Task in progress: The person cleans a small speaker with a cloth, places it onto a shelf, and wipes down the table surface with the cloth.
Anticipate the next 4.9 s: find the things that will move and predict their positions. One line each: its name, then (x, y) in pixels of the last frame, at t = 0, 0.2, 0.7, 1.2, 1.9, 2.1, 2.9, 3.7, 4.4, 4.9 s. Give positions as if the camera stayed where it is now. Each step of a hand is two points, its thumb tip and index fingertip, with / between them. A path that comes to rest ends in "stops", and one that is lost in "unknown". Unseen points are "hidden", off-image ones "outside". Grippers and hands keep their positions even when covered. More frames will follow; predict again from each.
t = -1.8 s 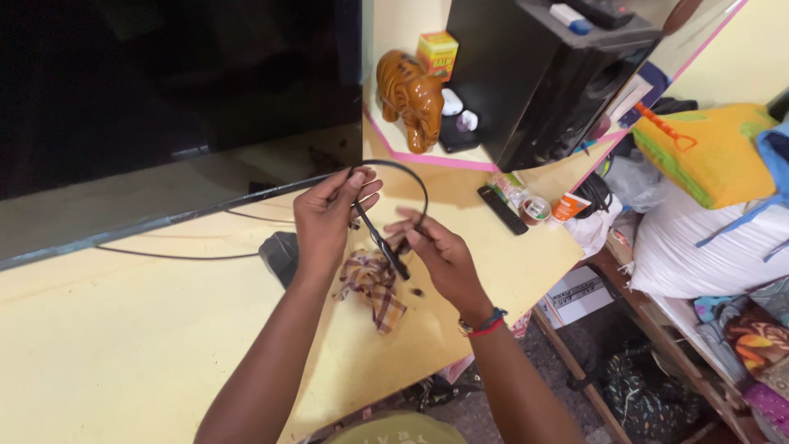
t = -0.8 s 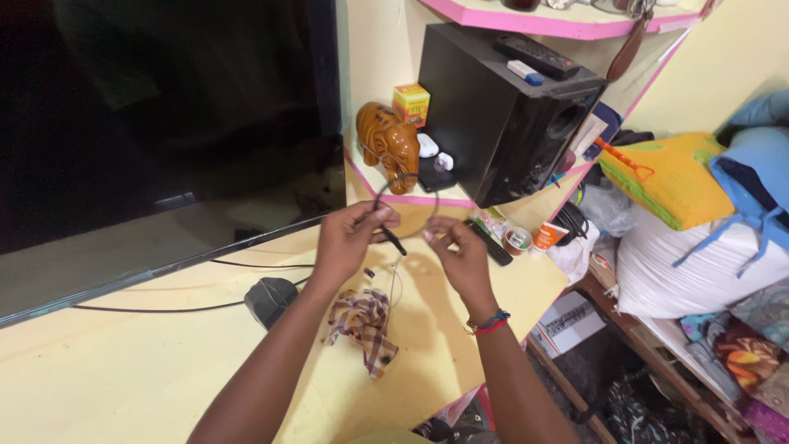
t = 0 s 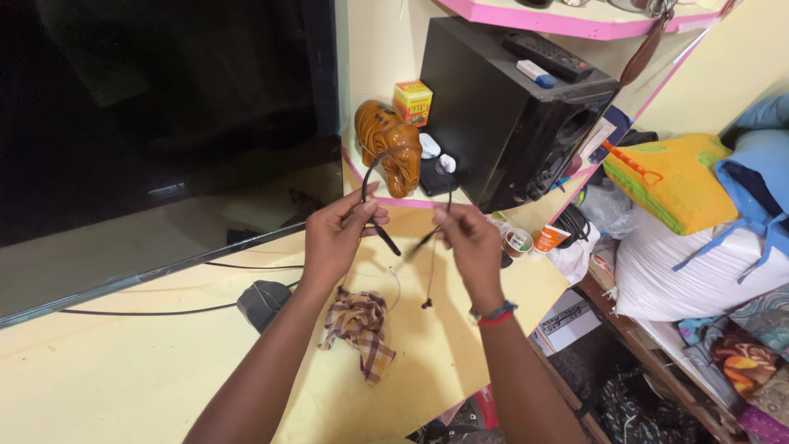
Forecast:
black neckband earphones: (409, 146) (405, 112) (397, 123) (399, 121) (402, 121) (401, 121) (405, 127) stops
left hand: (372, 204)/(376, 184) (378, 176)/(378, 161) (376, 176)/(369, 165) (386, 182)/(380, 170) (380, 183)/(371, 180) (386, 187)/(376, 185) (371, 223)/(358, 201) (381, 253)/(382, 240) (389, 260)/(377, 234) (386, 252)/(383, 236)
right hand: (440, 215)/(437, 210) (442, 170)/(451, 155) (426, 171)/(433, 166) (422, 174)/(429, 166) (429, 171)/(436, 153) (431, 161)/(433, 148) (439, 246)/(451, 230) (414, 246)/(409, 244) (411, 246)/(407, 231) (410, 252)/(405, 228)

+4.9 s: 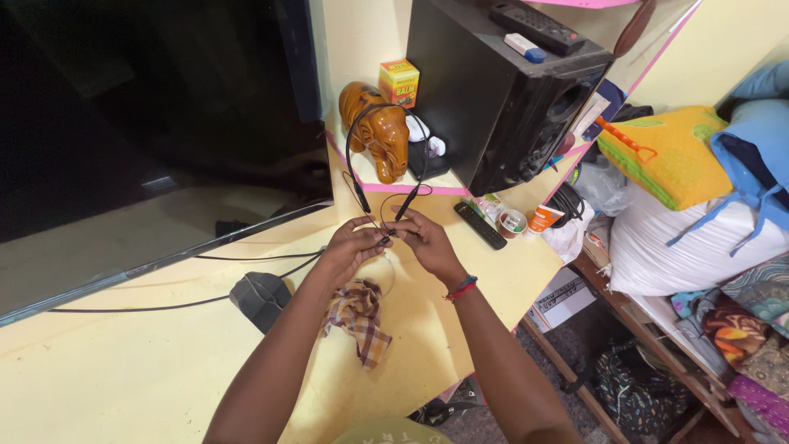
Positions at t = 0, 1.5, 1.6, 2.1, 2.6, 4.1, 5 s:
checkered cloth: (357, 317) (357, 317) (357, 317) (357, 324) (363, 330) (398, 330) (208, 347)
small black speaker: (260, 300) (260, 300) (260, 300) (260, 300) (260, 300) (267, 306) (248, 315)
left hand: (376, 235)/(373, 219) (357, 238)/(359, 234) (346, 240)/(345, 234) (361, 296)/(355, 284) (363, 296)/(361, 301) (290, 320)/(257, 293) (292, 326)/(270, 298)
right hand: (400, 234)/(394, 210) (408, 251)/(411, 227) (416, 251)/(419, 232) (367, 315)/(364, 295) (381, 315)/(385, 298) (416, 323)/(425, 305) (298, 276)/(291, 275)

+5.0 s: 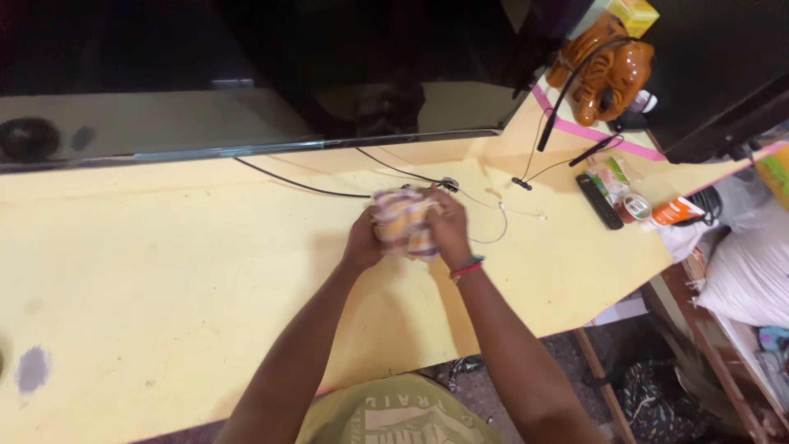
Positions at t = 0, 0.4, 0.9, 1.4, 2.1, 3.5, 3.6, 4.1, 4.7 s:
checkered cloth: (406, 223) (403, 203) (425, 219) (404, 263) (358, 259) (317, 270) (319, 269) (362, 277) (359, 243)
small black speaker: (400, 214) (395, 216) (389, 229) (380, 252) (273, 279) hidden hidden (330, 252) (327, 255)
left hand: (404, 244)/(390, 212) (396, 241)/(389, 212) (382, 263)/(376, 226) (377, 280)/(358, 245) (292, 301)/(229, 277) (336, 273)/(324, 253) (338, 268)/(319, 244) (335, 265)/(307, 238) (346, 272)/(308, 245)
right hand: (438, 197)/(429, 194) (419, 197)/(422, 184) (442, 217)/(426, 210) (410, 255)/(403, 254) (377, 237)/(369, 228) (346, 268)/(320, 259) (352, 268)/(325, 256) (385, 274)/(372, 262) (382, 230)/(371, 223)

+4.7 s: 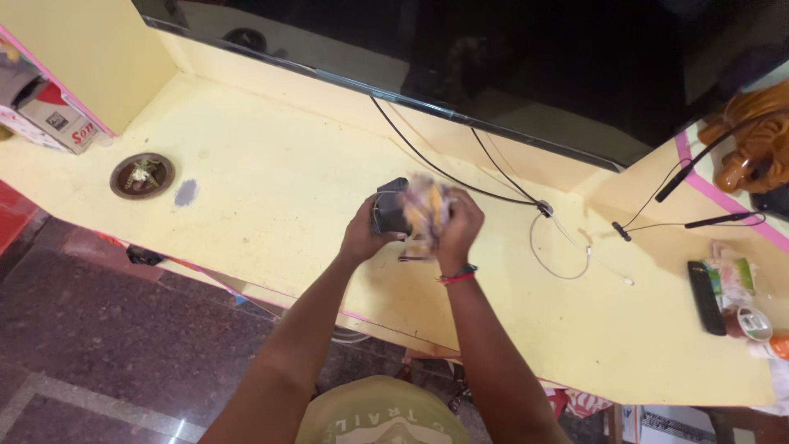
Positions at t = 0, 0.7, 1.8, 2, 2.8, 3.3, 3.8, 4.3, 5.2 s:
checkered cloth: (424, 213) (425, 215) (399, 267) (443, 227) (462, 234) (448, 230) (439, 232) (440, 232) (431, 238)
left hand: (401, 236)/(381, 198) (375, 233)/(354, 186) (383, 186)/(367, 162) (386, 188)/(371, 167) (400, 200)/(381, 169) (400, 199)/(381, 166) (401, 199)/(381, 167) (392, 194)/(370, 166) (390, 190)/(368, 164)
right hand: (450, 213)/(444, 203) (445, 228)/(448, 214) (397, 261)/(394, 251) (430, 234)/(436, 224) (425, 226)/(436, 217) (416, 222)/(417, 219) (402, 226)/(402, 216) (406, 225)/(413, 213) (414, 225)/(415, 207)

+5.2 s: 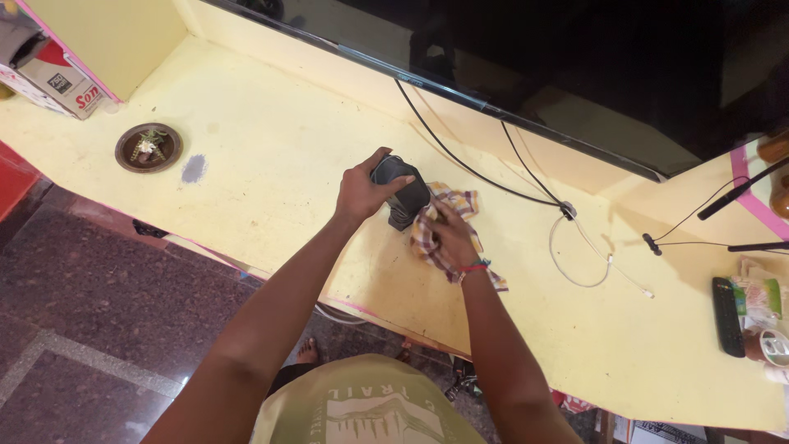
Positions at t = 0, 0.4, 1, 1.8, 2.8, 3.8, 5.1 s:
checkered cloth: (448, 231) (444, 226) (445, 229) (444, 231) (459, 247) (456, 243) (494, 235)
small black speaker: (403, 191) (402, 191) (404, 193) (408, 195) (410, 196) (411, 196) (393, 209)
left hand: (412, 181)/(389, 151) (412, 182)/(389, 150) (415, 188)/(394, 153) (420, 191)/(401, 156) (421, 192)/(400, 157) (414, 181)/(380, 166) (376, 193)/(375, 210)
right hand: (432, 216)/(433, 198) (436, 208)/(428, 199) (421, 227)/(418, 207) (426, 214)/(429, 213) (465, 239)/(451, 239) (442, 251)/(441, 244) (561, 229)/(548, 214)

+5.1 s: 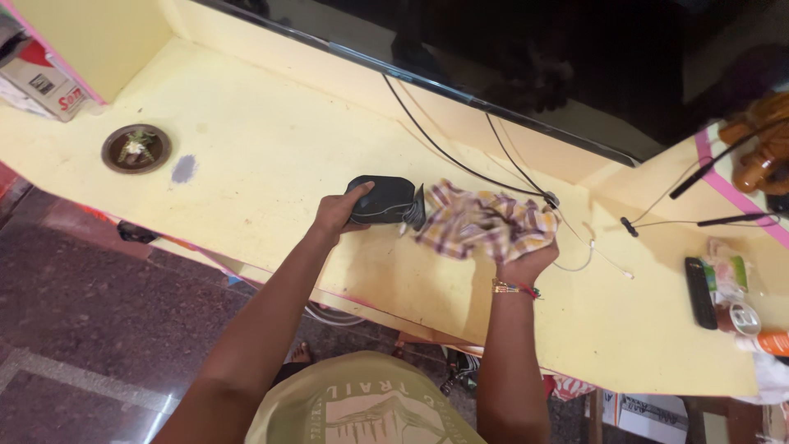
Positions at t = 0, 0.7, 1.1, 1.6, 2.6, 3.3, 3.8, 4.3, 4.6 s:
checkered cloth: (483, 224) (470, 232) (439, 229) (434, 230) (467, 218) (477, 212) (467, 193) (413, 176) (443, 194)
small black speaker: (385, 201) (394, 201) (402, 202) (401, 197) (395, 200) (421, 206) (407, 195) (394, 196) (397, 191)
left hand: (368, 186)/(367, 204) (381, 181)/(373, 205) (403, 188)/(382, 209) (396, 181)/(383, 205) (396, 188)/(350, 172) (441, 206)/(389, 149) (410, 218)/(411, 170) (406, 208)/(394, 174) (406, 213)/(395, 162)
right hand: (547, 216)/(534, 203) (482, 244)/(488, 231) (421, 230)/(441, 207) (422, 232)/(437, 225) (460, 213)/(448, 210) (506, 210)/(496, 201) (503, 175)/(492, 161) (419, 182)/(423, 170) (463, 170)/(451, 163)

